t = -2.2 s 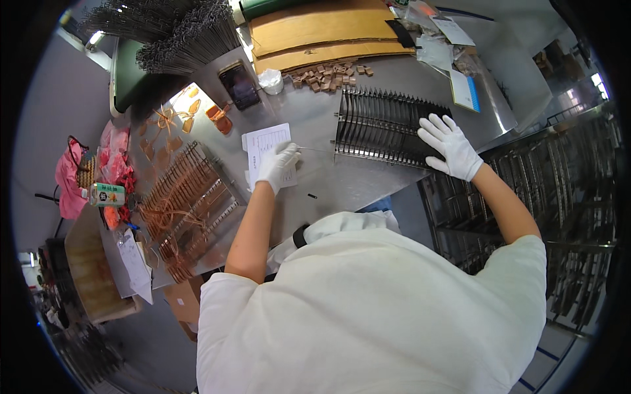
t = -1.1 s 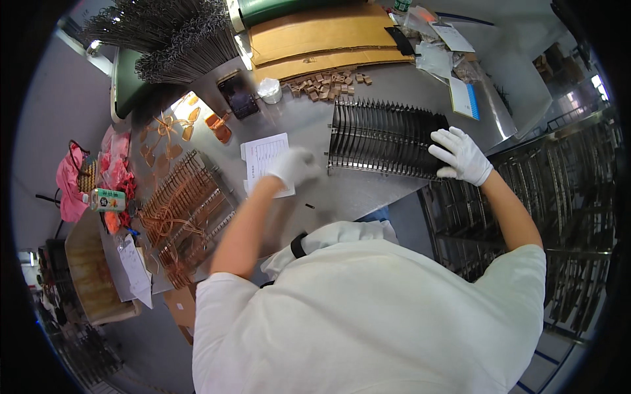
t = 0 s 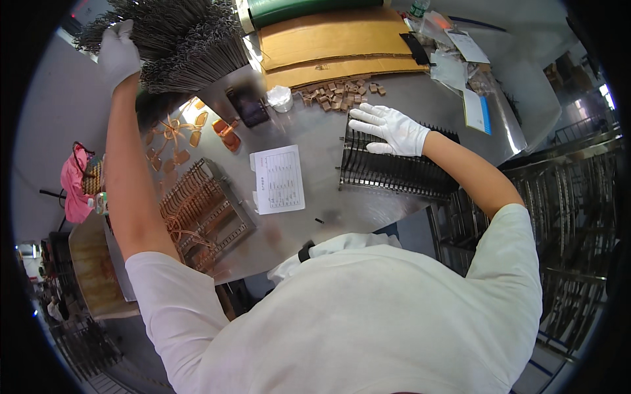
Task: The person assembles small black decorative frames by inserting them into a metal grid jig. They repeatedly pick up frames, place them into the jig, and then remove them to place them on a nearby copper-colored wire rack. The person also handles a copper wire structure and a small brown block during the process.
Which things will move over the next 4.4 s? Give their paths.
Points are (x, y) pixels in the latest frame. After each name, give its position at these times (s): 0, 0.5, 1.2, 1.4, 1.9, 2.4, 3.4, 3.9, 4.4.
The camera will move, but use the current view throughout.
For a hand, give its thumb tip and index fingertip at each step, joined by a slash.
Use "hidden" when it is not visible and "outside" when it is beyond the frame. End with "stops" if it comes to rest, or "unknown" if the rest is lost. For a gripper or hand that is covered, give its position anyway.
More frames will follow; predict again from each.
metal rack full of black lenses: (396, 161) (396, 161) (396, 161) (396, 161) (396, 161) (396, 161) (395, 171) (386, 185) (377, 172)
thin metal rod: hidden hidden (297, 138) (311, 137) (292, 142) (331, 142) hidden hidden hidden
right hand: (369, 147)/(354, 123) (366, 164)/(348, 139) (363, 162)/(345, 135) (360, 164)/(342, 139) (360, 163)/(341, 139) (369, 156)/(352, 129) (420, 115)/(415, 122) (416, 198)/(413, 185) (350, 116)/(353, 116)

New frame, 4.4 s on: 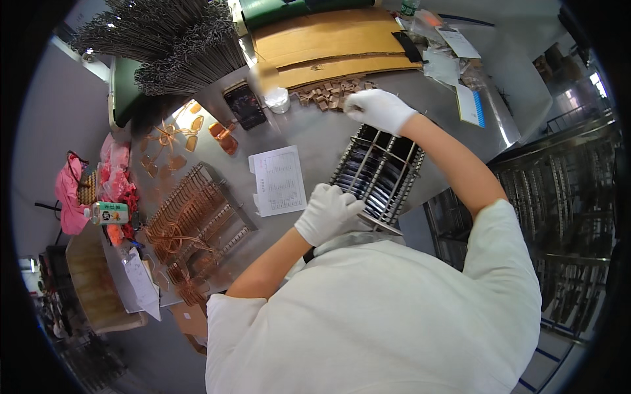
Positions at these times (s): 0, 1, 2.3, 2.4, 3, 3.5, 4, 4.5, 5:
metal rack full of black lenses: (382, 169) (384, 161) (386, 161) (398, 160) (394, 161) (373, 163) (370, 153) (383, 150) (143, 196)
left hand: (355, 217)/(360, 207) (308, 205)/(306, 186) (312, 173)/(312, 166) (301, 172)/(301, 168) (303, 240)/(303, 231) (347, 164)/(350, 156) (351, 154)/(350, 145) (368, 177)/(373, 152) (194, 338)/(166, 363)
right hand: (353, 115)/(355, 114) (334, 155)/(334, 148) (391, 158)/(394, 153) (405, 150)/(408, 145) (396, 161)/(400, 159) (378, 161)/(380, 147) (386, 192)/(398, 166) (396, 178)/(397, 170) unknown

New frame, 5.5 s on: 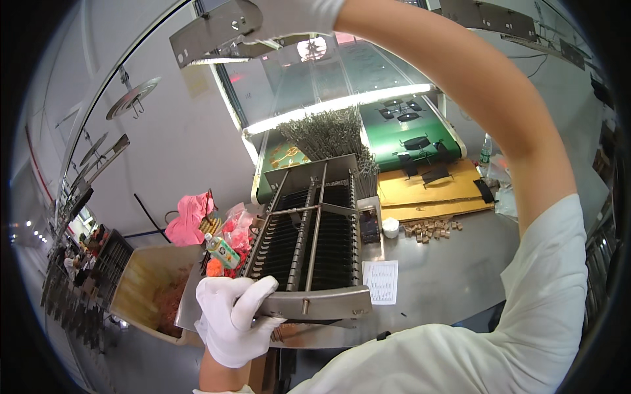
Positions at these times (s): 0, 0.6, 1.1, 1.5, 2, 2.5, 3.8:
metal rack full of black lenses: (308, 234) (286, 84) (289, 46) hidden hidden hidden hidden
slotted metal grid rack: (232, 34) (530, 140) (503, 231) (457, 280) (448, 272) (446, 275) (448, 250)
black cross-and-ring plastic sprue: (422, 158) (422, 158) (422, 158) (422, 158) (422, 158) (423, 167) (339, 243)
left hand: (279, 316)/(272, 282) (249, 137)/(249, 89) (269, 73)/(271, 43) unknown
right hand: (246, 25)/(256, 2) (573, 189)/(595, 146) (547, 247)/(560, 222) (495, 286)/(496, 276) (489, 251)/(488, 238) (442, 194)/(433, 180) (431, 262)/(422, 258)

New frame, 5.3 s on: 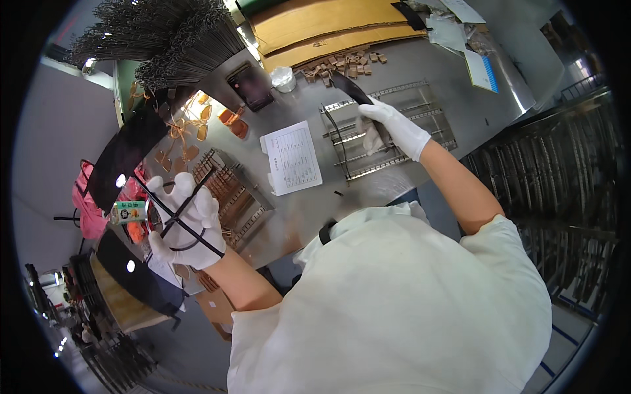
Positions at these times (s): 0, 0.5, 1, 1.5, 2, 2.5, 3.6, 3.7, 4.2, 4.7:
black cross-and-ring plastic sprue: (175, 218) (193, 213) (262, 229) (216, 224) (293, 211) (116, 205) hidden hidden hidden hidden
curved black visor lens: (352, 91) (344, 120) (340, 130) stops
curved black visor lens: (138, 274) (148, 273) (308, 171) (353, 123) (349, 126) (345, 129) stops
curved black visor lens: (125, 156) (140, 151) (187, 179) (144, 201) (268, 134) (371, 115) (349, 126) stops
copper-colored branched lens sprues: (197, 226) (197, 226) (197, 226) (197, 226) (197, 226) (197, 226) (197, 226) (197, 226) (148, 173) (175, 121)
left hand: (154, 243)/(157, 176) (168, 234)/(175, 171) (198, 204)/(254, 200) (157, 213)/(232, 187) (273, 168)/(316, 179) (125, 173)/(132, 132) (163, 298)/(158, 289) (171, 298)/(168, 290) (204, 265)/(202, 262) (209, 267)/(206, 264)
right hand: (360, 106)/(357, 126) (337, 138)/(347, 126) (308, 196)/(288, 159) (347, 124)/(343, 141) (320, 140)/(293, 90) (370, 115)/(366, 137) (223, 199)/(216, 192) (207, 226)/(209, 220) (162, 174)/(161, 169) (180, 118)/(179, 110)

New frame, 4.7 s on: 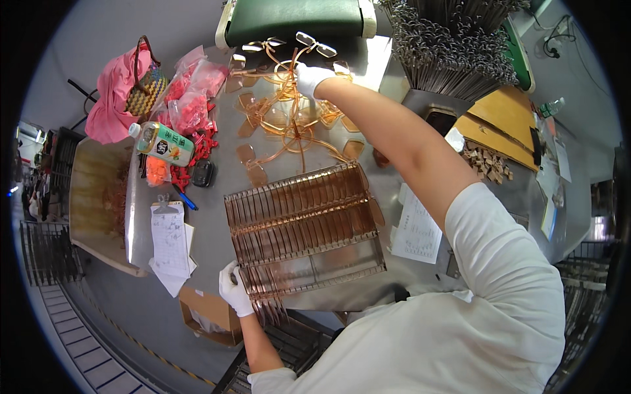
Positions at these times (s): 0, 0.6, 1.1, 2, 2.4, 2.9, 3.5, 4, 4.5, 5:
copper-colored branched lens sprues: (292, 79) (293, 80) (271, 62) (316, 197) (312, 208) (299, 212) (249, 150) (269, 228) (170, 292) (187, 252)
stack of amber lenses: hidden hidden hidden hidden hidden hidden (384, 383) (516, 319) (459, 359) (357, 310)
left hand: (235, 268)/(234, 263) (235, 268)/(235, 263) (238, 262)/(237, 258) (390, 336)/(362, 219) (416, 347)/(366, 237) (400, 327)/(364, 258) (297, 242)/(294, 194) (354, 329)/(396, 314) outside (182, 320)/(208, 302)
right hand: (303, 82)/(303, 72) (306, 88)/(305, 76) (287, 71)/(291, 62) (407, 293)/(418, 282) (405, 303)/(405, 293) (397, 312)/(395, 302) (401, 361)/(394, 357) (499, 347)/(464, 357) (459, 321)/(434, 386) (371, 300)/(370, 296)

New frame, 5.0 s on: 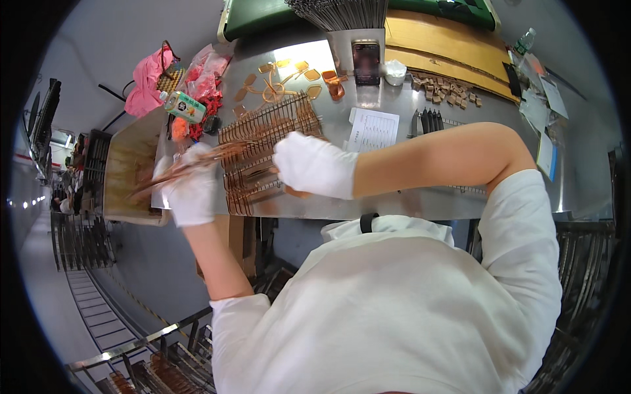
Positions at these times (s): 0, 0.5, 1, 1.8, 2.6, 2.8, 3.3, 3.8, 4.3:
copper-colored branched lens sprues: (192, 167) (65, 212) hidden hidden hidden hidden hidden hidden hidden
stack of amber lenses: (296, 189) (314, 187) (300, 184) (281, 202) (282, 199) (273, 186) (252, 192) (267, 190) (280, 185)
left hand: (167, 164)/(184, 147) (89, 200)/(89, 203) (319, 199)/(322, 170) (296, 214)/(300, 200) (276, 217)/(282, 211) (272, 241)/(276, 238) (249, 237)/(250, 227) (236, 231)/(234, 219) (236, 197)/(226, 174)
right hand: (307, 180)/(307, 178) (306, 211)/(305, 198) (311, 212)/(282, 179) (306, 236)/(272, 213) (279, 218)/(261, 193) (278, 205)/(265, 180) (252, 214)/(244, 194) (268, 211)/(256, 184) (282, 210)/(264, 172)

